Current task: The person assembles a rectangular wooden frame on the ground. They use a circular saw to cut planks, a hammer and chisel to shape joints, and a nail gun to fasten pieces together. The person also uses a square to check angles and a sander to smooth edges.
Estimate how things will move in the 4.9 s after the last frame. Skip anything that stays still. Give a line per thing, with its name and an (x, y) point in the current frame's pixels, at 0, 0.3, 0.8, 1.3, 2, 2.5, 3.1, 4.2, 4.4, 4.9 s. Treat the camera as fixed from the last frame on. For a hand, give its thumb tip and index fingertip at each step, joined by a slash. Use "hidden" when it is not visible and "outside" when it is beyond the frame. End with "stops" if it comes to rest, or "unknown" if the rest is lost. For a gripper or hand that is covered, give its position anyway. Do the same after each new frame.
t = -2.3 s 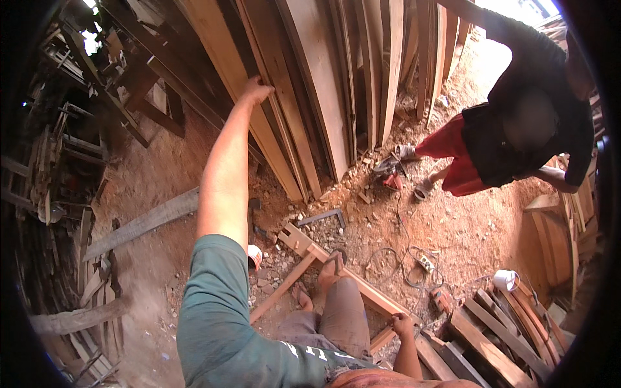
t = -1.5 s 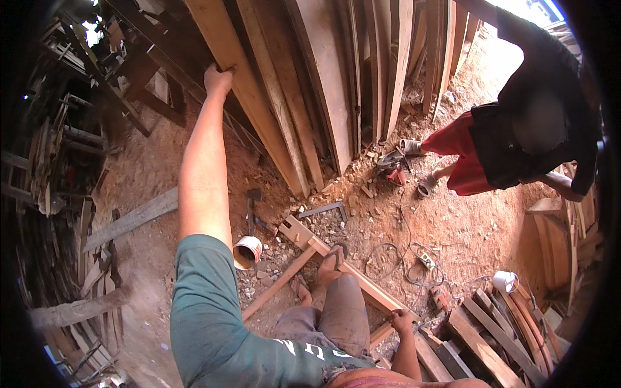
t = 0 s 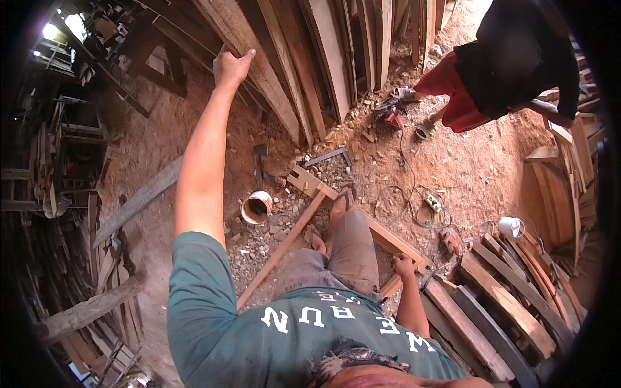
wide long wooden plank: (243, 47) (219, 49) (155, 70) (91, 100) (89, 90) (96, 90) (101, 119) (246, 218) (271, 213) (309, 232)
left hand: (255, 50)/(239, 48) (227, 50)/(212, 58) (116, 55)/(118, 59) (65, 113)/(74, 98) (114, 98)/(122, 107) (127, 100)/(121, 111) (65, 124)/(78, 106) (106, 153)/(107, 160) (128, 151)/(141, 142) (204, 154)/(204, 157)
right hand: (394, 257)/(393, 257) (393, 257)/(393, 256) (386, 261)/(385, 260) (384, 255)/(384, 251) (385, 241)/(384, 240) (383, 243)/(382, 243) (381, 256)/(380, 256) (355, 243)/(362, 235) (361, 251)/(368, 243) (358, 264)/(366, 257)

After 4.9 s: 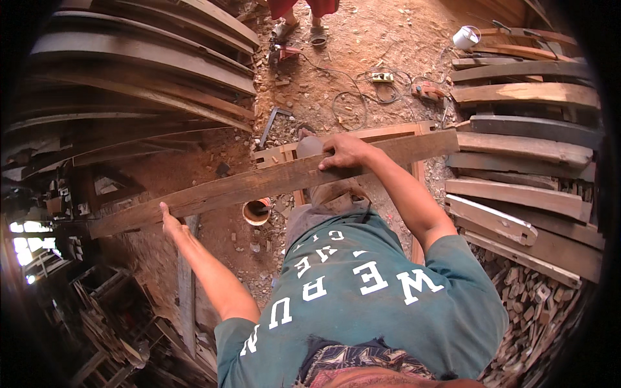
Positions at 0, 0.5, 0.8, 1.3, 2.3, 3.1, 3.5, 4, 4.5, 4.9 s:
wide long wooden plank: (267, 181) (203, 179) (140, 138) (132, 69) (143, 65) stops
narrow thin wooden plank: hidden hidden hidden (100, 140) (130, 142) (115, 152) (108, 169) (116, 136) (121, 117) (121, 121)
left hand: (161, 201)/(168, 205) (147, 205)/(157, 193) (119, 140)/(123, 141) (131, 68)/(129, 82) (124, 141)/(120, 146) (121, 149)/(123, 141) (96, 170)/(103, 161) (126, 135)/(130, 136) (131, 118)/(130, 123) (134, 124)/(132, 126)
right hand: (324, 168)/(331, 157) (321, 137)/(324, 125) (314, 114)/(313, 103) (359, 137)/(361, 133) (377, 130)/(377, 130) (369, 128)/(371, 130) (360, 132)/(362, 132) (367, 139)/(369, 139) (363, 136)/(365, 135) (360, 132)/(361, 131)

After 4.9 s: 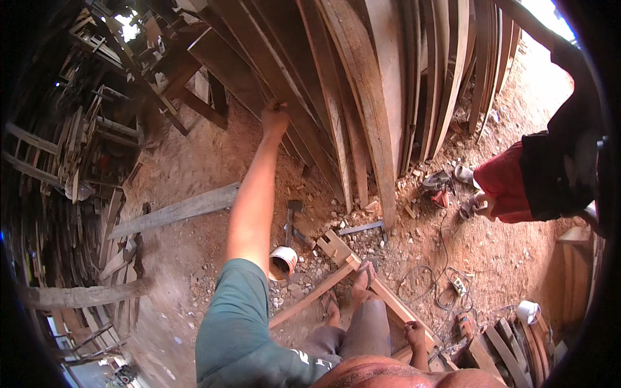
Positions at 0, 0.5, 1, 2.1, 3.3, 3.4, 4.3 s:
narrow thin wooden plank: (279, 89) (237, 112) (207, 198) (337, 331) (399, 386) outside outside
left hand: (286, 104)/(282, 100) (238, 122)/(246, 116) (132, 185)/(148, 183) (319, 285)/(319, 280) (341, 348)/(339, 338) (335, 347)/(332, 336) (348, 371)/(358, 357)
right hand: (406, 325)/(407, 324) (400, 333)/(401, 333) (369, 308)/(391, 285) outside outside outside outside

